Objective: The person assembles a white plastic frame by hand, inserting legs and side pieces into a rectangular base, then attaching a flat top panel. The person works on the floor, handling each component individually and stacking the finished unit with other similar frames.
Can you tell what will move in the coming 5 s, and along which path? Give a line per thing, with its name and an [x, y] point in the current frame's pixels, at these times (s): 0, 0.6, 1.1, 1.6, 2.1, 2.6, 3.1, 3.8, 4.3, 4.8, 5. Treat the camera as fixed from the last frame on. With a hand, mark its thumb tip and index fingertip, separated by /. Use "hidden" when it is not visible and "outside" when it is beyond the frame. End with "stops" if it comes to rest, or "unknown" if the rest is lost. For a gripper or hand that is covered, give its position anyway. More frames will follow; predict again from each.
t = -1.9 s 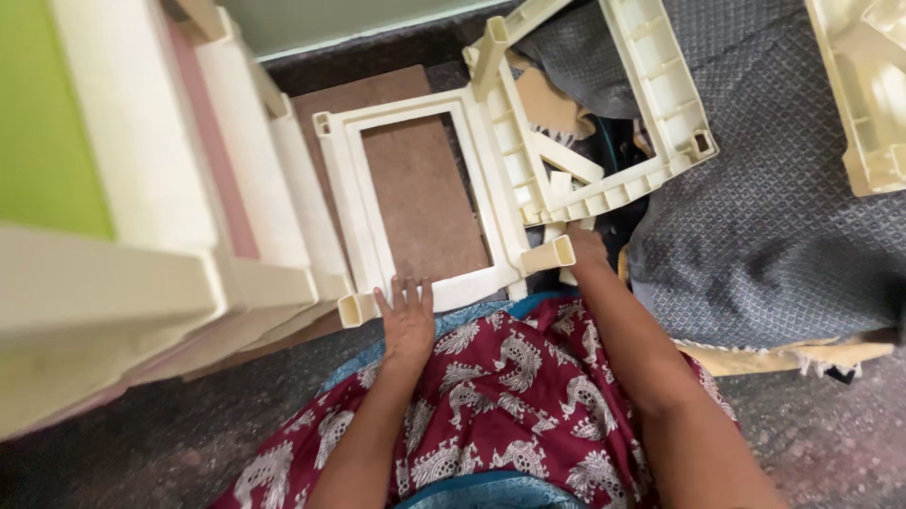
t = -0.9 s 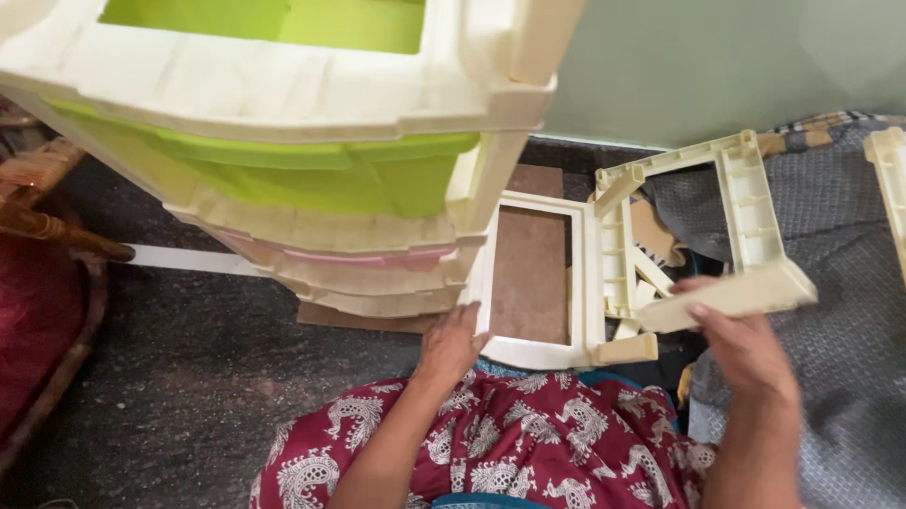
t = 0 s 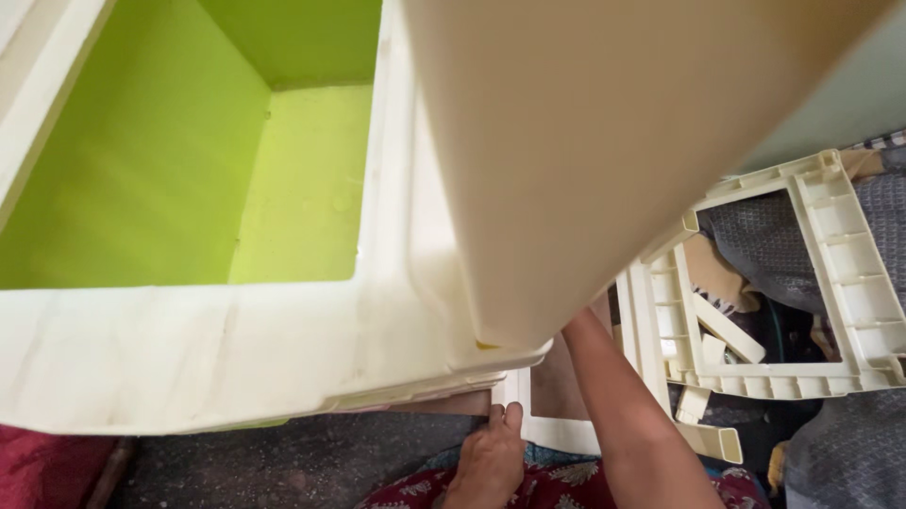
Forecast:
white plastic base frame with legs: [580, 353] [574, 343] [583, 352] [595, 357] [591, 340] [596, 336] [601, 332] [574, 328] [578, 327] [564, 331] [589, 330]
white rectangular plastic frame: [764, 280] [764, 280] [764, 280] [764, 280] [764, 280] [767, 278] [826, 295] [841, 270] [867, 286] [690, 290] [639, 294]
left hand: [522, 443]/[511, 423] [520, 441]/[512, 421] [522, 439]/[513, 415] [531, 433]/[522, 403] [531, 418]/[515, 378] [530, 413]/[514, 373] [532, 409]/[516, 369] stops
right hand: [527, 245]/[548, 212] [508, 234]/[514, 196] [517, 247]/[512, 194] [734, 425]/[763, 377] [704, 386]/[709, 378] [789, 368]/[794, 376] [890, 363]/outside [868, 423]/[877, 418] outside [657, 395]/[635, 384] [626, 404]/[595, 387]

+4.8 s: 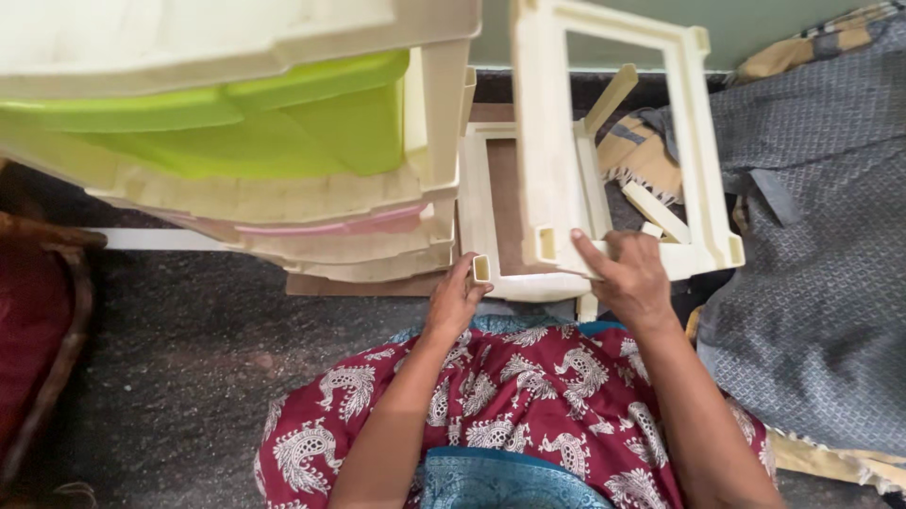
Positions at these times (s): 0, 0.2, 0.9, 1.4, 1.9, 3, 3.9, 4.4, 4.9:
white plastic base frame with legs: [517, 212] [540, 208] [531, 203] [536, 201] [539, 205] [546, 203] [537, 210] [546, 220] [563, 222]
white rectangular plastic frame: [623, 141] [579, 155] [574, 161] [575, 157] [579, 159] [573, 168] [573, 169] [593, 187] [599, 194]
left hand: [489, 287]/[474, 255] [494, 285]/[477, 252] [484, 290]/[474, 252] [484, 288]/[474, 249] [502, 286]/[468, 247] [508, 289]/[494, 246] [515, 296]/[498, 253] [556, 335]/[554, 291] [547, 339]/[554, 285]
right hand: [595, 248]/[572, 231] [570, 265]/[539, 244] [545, 274]/[516, 246] [555, 273]/[522, 244] [545, 287]/[521, 246] [691, 235]/[671, 246] [688, 241]/[677, 234] [601, 239]/[613, 202] [536, 265]/[548, 226]

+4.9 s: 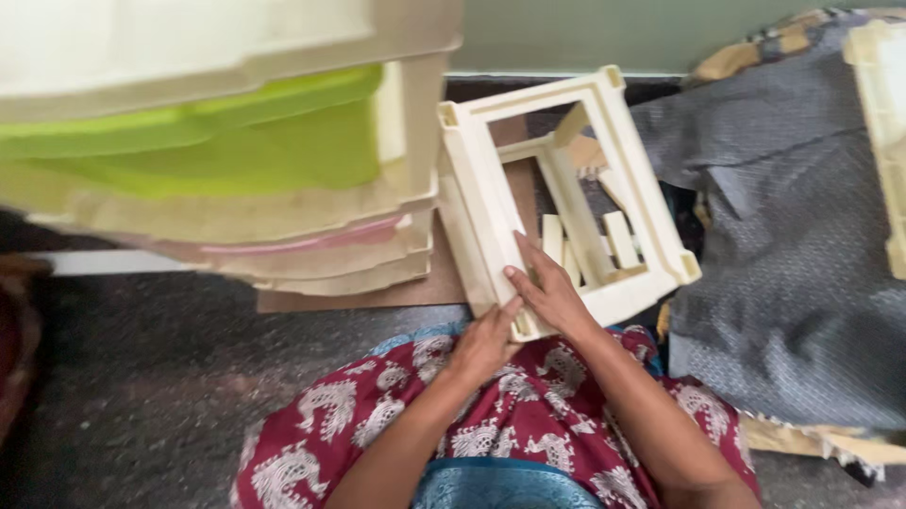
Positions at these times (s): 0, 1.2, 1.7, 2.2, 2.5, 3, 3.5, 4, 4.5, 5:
white plastic base frame with legs: [531, 226] [492, 195] [493, 196] [492, 203] [503, 207] [525, 201] [513, 210] [520, 216] [516, 231] [540, 230]
white rectangular plastic frame: [563, 198] [530, 162] [526, 153] [529, 161] [537, 164] [548, 173] [545, 180] [551, 181] [576, 185] [650, 183]
white plastic leg: hidden hidden hidden hidden hidden hidden hidden hidden [458, 108] [543, 87]
left hand: [520, 342]/[524, 288] [474, 284]/[476, 241] [475, 281]/[474, 237] [474, 282]/[472, 238] [474, 283]/[475, 240] [462, 286]/[456, 242] [476, 299]/[467, 236] [477, 302]/[469, 239] [527, 307]/[516, 259] [645, 326]/[668, 275]
right hand: [506, 270]/[516, 230] [613, 274]/[617, 253] unknown

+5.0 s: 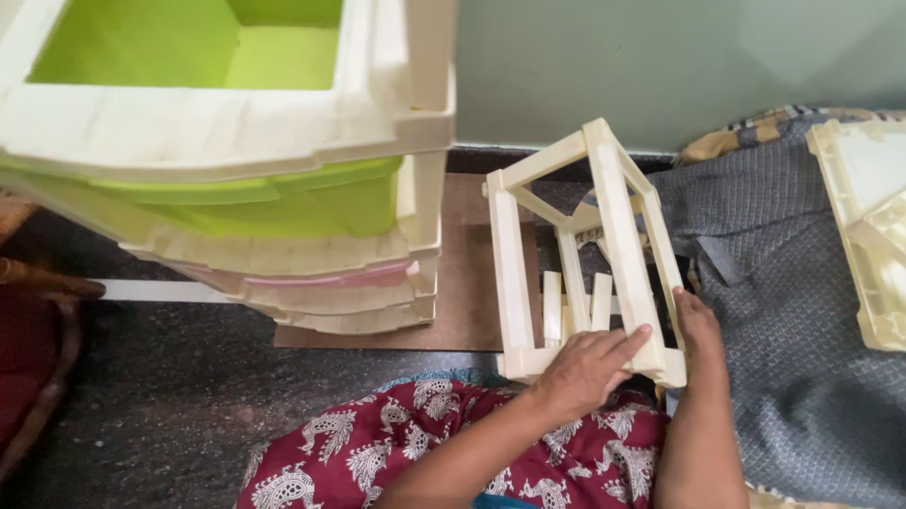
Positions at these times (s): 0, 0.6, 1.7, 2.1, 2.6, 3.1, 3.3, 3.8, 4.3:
white plastic base frame with legs: [538, 283] [512, 264] [511, 254] [516, 255] [510, 261] [507, 255] [506, 250] [508, 264] [503, 263]
white rectangular plastic frame: [637, 247] [541, 232] [542, 236] [548, 233] [539, 228] [534, 223] stops
white plastic leg: [569, 318] [569, 318] [569, 318] [569, 318] [569, 318] [569, 364] [568, 361] [595, 353] [626, 288]
left hand: [627, 375]/[647, 328] [475, 336]/[471, 290] [473, 345]/[461, 305] [478, 338]/[468, 300] [468, 327]/[460, 288] [464, 324]/[450, 281] [462, 324]/[446, 282] [460, 324]/[441, 276] [463, 329]/[437, 284]
right hand: [676, 288]/[675, 295] [617, 266]/[637, 249] [451, 143]/[480, 109] [526, 195]/[562, 157] [630, 287]/[630, 284] [554, 351]/[580, 337] [554, 351]/[575, 346] [595, 331]/[595, 329] [608, 288]/[614, 277]

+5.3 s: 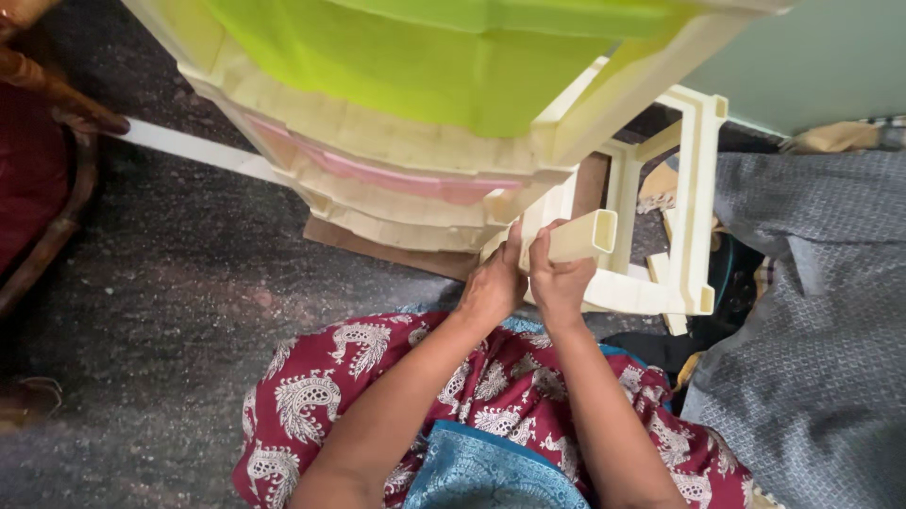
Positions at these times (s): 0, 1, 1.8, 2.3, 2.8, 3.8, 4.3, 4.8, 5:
white plastic base frame with legs: [583, 212] [631, 220] [591, 220] [608, 217] [617, 197] [633, 190] [620, 207] [604, 212] [607, 214]
white rectangular plastic frame: [630, 191] [642, 183] [632, 195] [647, 198] [653, 167] [663, 158] [650, 182] [643, 190] [643, 189]
white plastic leg: [573, 239] [555, 224] [538, 244] [538, 244] [555, 207] [601, 183] [631, 226] stops
white plastic leg: [629, 258] [629, 258] [629, 258] [629, 258] [629, 258] [664, 310] outside [851, 296] [803, 296]
left hand: [518, 275]/[510, 219] [522, 276]/[512, 221] [518, 278]/[512, 230] [540, 291]/[583, 287] [577, 271]/[607, 241] [588, 250]/[605, 226] [577, 280]/[592, 255] stops
right hand: [539, 238]/[544, 236] [619, 159]/[657, 108] [687, 288]/[664, 289] [614, 333]/[609, 337] [594, 320]/[600, 315] [634, 332]/[639, 333] [792, 292]/[795, 271] [782, 289]/[762, 279] [747, 295]/[743, 285]

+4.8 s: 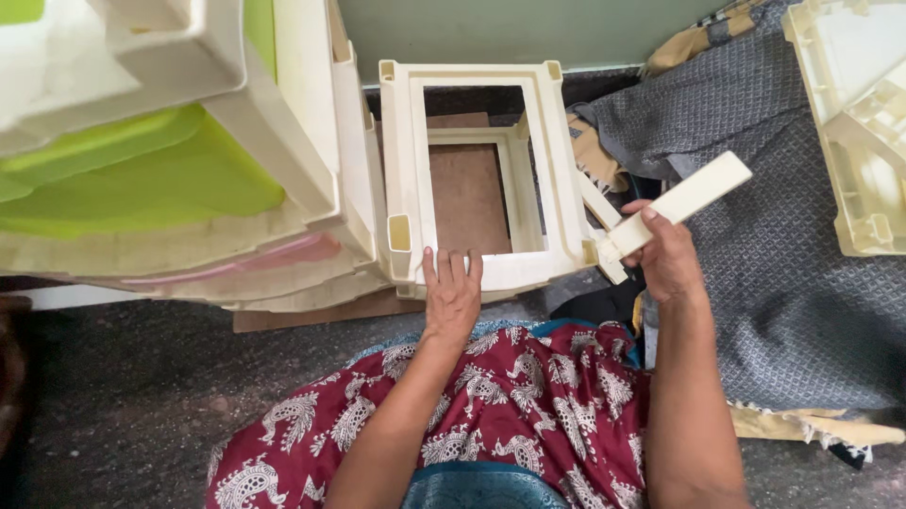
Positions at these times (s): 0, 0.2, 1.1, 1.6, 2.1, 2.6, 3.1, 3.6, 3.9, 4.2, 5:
white rectangular plastic frame: [484, 171] [484, 170] [482, 172] [482, 171] [485, 174] [488, 171] [485, 171] [492, 170] [487, 161] [482, 170] [487, 203]
white plastic leg: [675, 206] [642, 218] [627, 241] [618, 242] [631, 237] stops
white plastic leg: [610, 266] [610, 266] [610, 266] [610, 266] [610, 266] [610, 266] [600, 236] [732, 171] [757, 141] [580, 187] hidden
left hand: [467, 277]/[470, 249] [467, 276]/[470, 250] [470, 276]/[472, 249] [471, 276]/[471, 258] [470, 274]/[472, 254] [472, 277]/[474, 258] [471, 276]/[473, 255] [472, 288]/[479, 253] [441, 279]/[413, 257] [437, 281]/[403, 238] [430, 317]/[413, 293]
right hand: [641, 213]/[627, 208] [619, 228]/[618, 218] [594, 242]/[609, 233] [643, 213]/[640, 214] [716, 218]/[741, 147] [654, 208]/[662, 198] [586, 253]/[607, 236] [718, 192]/[728, 183] [775, 173]/[767, 164] [549, 243]/[548, 210] [422, 95]/[419, 88]

